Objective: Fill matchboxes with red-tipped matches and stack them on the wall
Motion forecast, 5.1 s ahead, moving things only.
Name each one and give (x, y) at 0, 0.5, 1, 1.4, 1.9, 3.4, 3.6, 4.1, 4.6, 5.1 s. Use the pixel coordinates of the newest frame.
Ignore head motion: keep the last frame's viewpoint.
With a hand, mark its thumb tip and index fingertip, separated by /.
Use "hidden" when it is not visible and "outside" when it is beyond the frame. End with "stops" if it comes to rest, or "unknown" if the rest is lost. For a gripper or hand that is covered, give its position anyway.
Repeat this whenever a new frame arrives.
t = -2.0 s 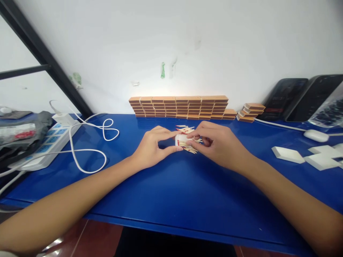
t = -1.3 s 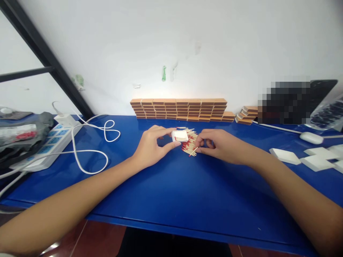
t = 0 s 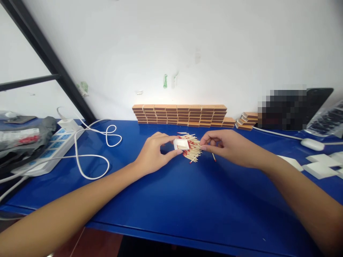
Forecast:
small bunch of red-tipped matches: hidden hidden hidden hidden hidden (184, 158) (182, 165) (183, 165) (186, 146) hidden
left hand: (182, 151)/(182, 139) (185, 154)/(185, 141) (187, 157)/(188, 142) (184, 153)/(184, 139) (183, 151)/(183, 138) (181, 149)/(179, 136) (181, 148)/(179, 135) (180, 148)/(180, 136) (184, 156)/(187, 140) (184, 155)/(187, 139)
right hand: (197, 146)/(202, 149) (193, 145)/(195, 146) (190, 148)/(190, 149) (194, 143)/(192, 145) (194, 160)/(199, 161) (191, 160)/(194, 162) (188, 164)/(191, 167) (187, 162)/(193, 167) (192, 145)/(193, 148) (190, 147)/(190, 150)

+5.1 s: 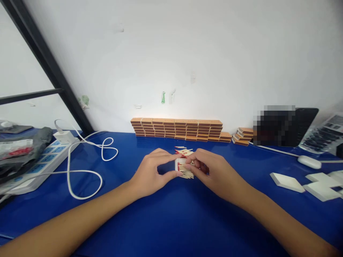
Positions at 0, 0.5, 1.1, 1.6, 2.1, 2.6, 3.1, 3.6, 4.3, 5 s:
white matchbox tray: (182, 165) (179, 158) (178, 157) (177, 157) (178, 160) (179, 160) (179, 160) (183, 167) (180, 156) (180, 160)
small bunch of red-tipped matches: hidden (180, 175) (181, 179) (182, 180) (181, 184) (184, 184) (186, 169) (185, 166) hidden hidden
left hand: (182, 173)/(185, 156) (178, 166)/(179, 150) (176, 165)/(177, 149) (176, 165)/(178, 151) (178, 167)/(179, 153) (178, 167)/(179, 154) (178, 168)/(180, 154) (183, 174)/(186, 157) (180, 165)/(178, 149) (180, 166)/(179, 152)
right hand: (188, 164)/(188, 167) (186, 176)/(190, 180) (184, 176)/(191, 180) (185, 179)/(190, 182) (187, 181)/(191, 185) (189, 180)/(192, 184) (191, 170)/(195, 174) (190, 166)/(192, 169) (191, 177)/(192, 180) (190, 176)/(192, 178)

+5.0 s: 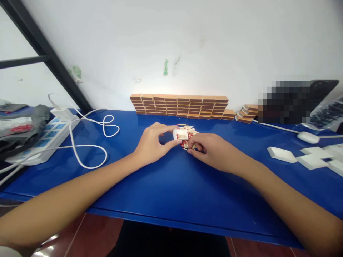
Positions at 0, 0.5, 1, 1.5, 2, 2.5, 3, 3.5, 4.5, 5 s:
white matchbox tray: (181, 134) (181, 133) (185, 142) (180, 132) (180, 132) (180, 135) (184, 140) (180, 132) (180, 132) (181, 135)
small bunch of red-tipped matches: (185, 148) (186, 150) (186, 141) hidden hidden hidden hidden hidden hidden hidden
left hand: (180, 140)/(180, 127) (181, 141)/(181, 128) (185, 150)/(188, 135) (181, 137)/(178, 125) (181, 139)/(180, 126) (181, 141)/(181, 129) (185, 147)/(187, 133) (181, 139)/(179, 126) (179, 137)/(178, 125) (180, 141)/(181, 129)
right hand: (190, 149)/(191, 151) (191, 150)/(192, 154) (190, 140)/(191, 142) (190, 147)/(191, 150) (190, 147)/(192, 150) (194, 139)/(199, 142) (192, 137)/(192, 138) (187, 149)/(191, 152) (192, 142)/(195, 146) (194, 144)/(196, 148)

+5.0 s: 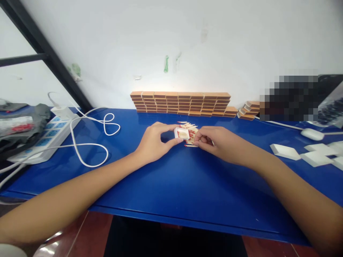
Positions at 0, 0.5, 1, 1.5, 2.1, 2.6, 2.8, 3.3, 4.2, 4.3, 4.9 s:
small bunch of red-tipped matches: hidden (187, 147) (188, 150) (188, 135) (187, 136) hidden hidden hidden hidden hidden hidden
left hand: (181, 140)/(182, 128) (181, 138)/(181, 126) (182, 139)/(182, 127) (186, 146)/(188, 131) (186, 145)/(189, 132) (181, 135)/(180, 122) (181, 135)/(180, 122) (183, 137)/(182, 123) stops
right hand: (195, 143)/(197, 146) (190, 147)/(193, 149) (193, 148)/(195, 152) (192, 135)/(195, 137) (190, 136)/(191, 138) (191, 139)/(193, 141) (191, 145)/(192, 148) (194, 145)/(196, 148) (192, 146)/(195, 148) (191, 146)/(194, 147) (195, 141)/(200, 144)

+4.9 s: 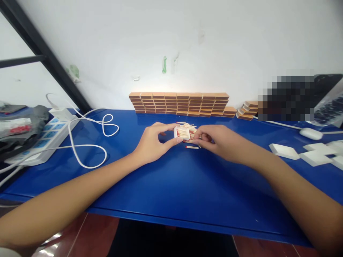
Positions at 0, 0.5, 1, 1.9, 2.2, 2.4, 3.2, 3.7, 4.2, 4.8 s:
white matchbox tray: (182, 133) (180, 131) (189, 139) (181, 127) (182, 129) (180, 130) (181, 129) (182, 130) (179, 130) (187, 140)
red-tipped match: (190, 140) (201, 122) (189, 132) hidden hidden hidden hidden hidden hidden hidden
small bunch of red-tipped matches: (192, 147) (192, 147) (191, 147) (190, 146) (191, 147) (192, 139) hidden hidden hidden hidden
left hand: (182, 139)/(182, 124) (182, 138)/(180, 124) (187, 148)/(188, 132) (183, 136)/(180, 123) (183, 136)/(180, 123) (182, 136)/(179, 124) (183, 136)/(180, 123) (183, 138)/(180, 124) (182, 136)/(178, 124) (187, 147)/(187, 132)
right hand: (194, 140)/(199, 144) (204, 122)/(208, 125) (193, 132)/(194, 133) (193, 147)/(195, 148) (194, 145)/(197, 149) (195, 138)/(198, 141) (200, 130)/(202, 135) (197, 143)/(201, 146) (200, 141)/(205, 144) (195, 138)/(197, 140)

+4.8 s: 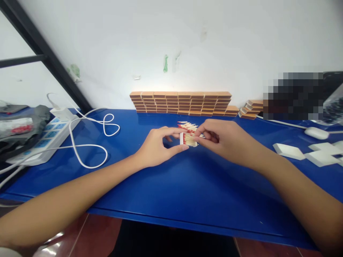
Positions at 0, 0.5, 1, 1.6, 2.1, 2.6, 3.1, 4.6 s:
white matchbox tray: (188, 140) (190, 139) (183, 129) (185, 135) (186, 136) (183, 132) stops
left hand: (189, 148)/(189, 132) (191, 146)/(190, 131) (185, 137)/(182, 122) (186, 142)/(184, 127) (188, 143)/(185, 128) (185, 138)/(181, 124) stops
right hand: (197, 138)/(199, 140) (194, 135)/(197, 134) (193, 146)/(195, 149) (197, 134)/(200, 137) (198, 132)/(199, 134) (196, 143)/(199, 146) (195, 145)/(198, 149) (191, 146)/(193, 149)

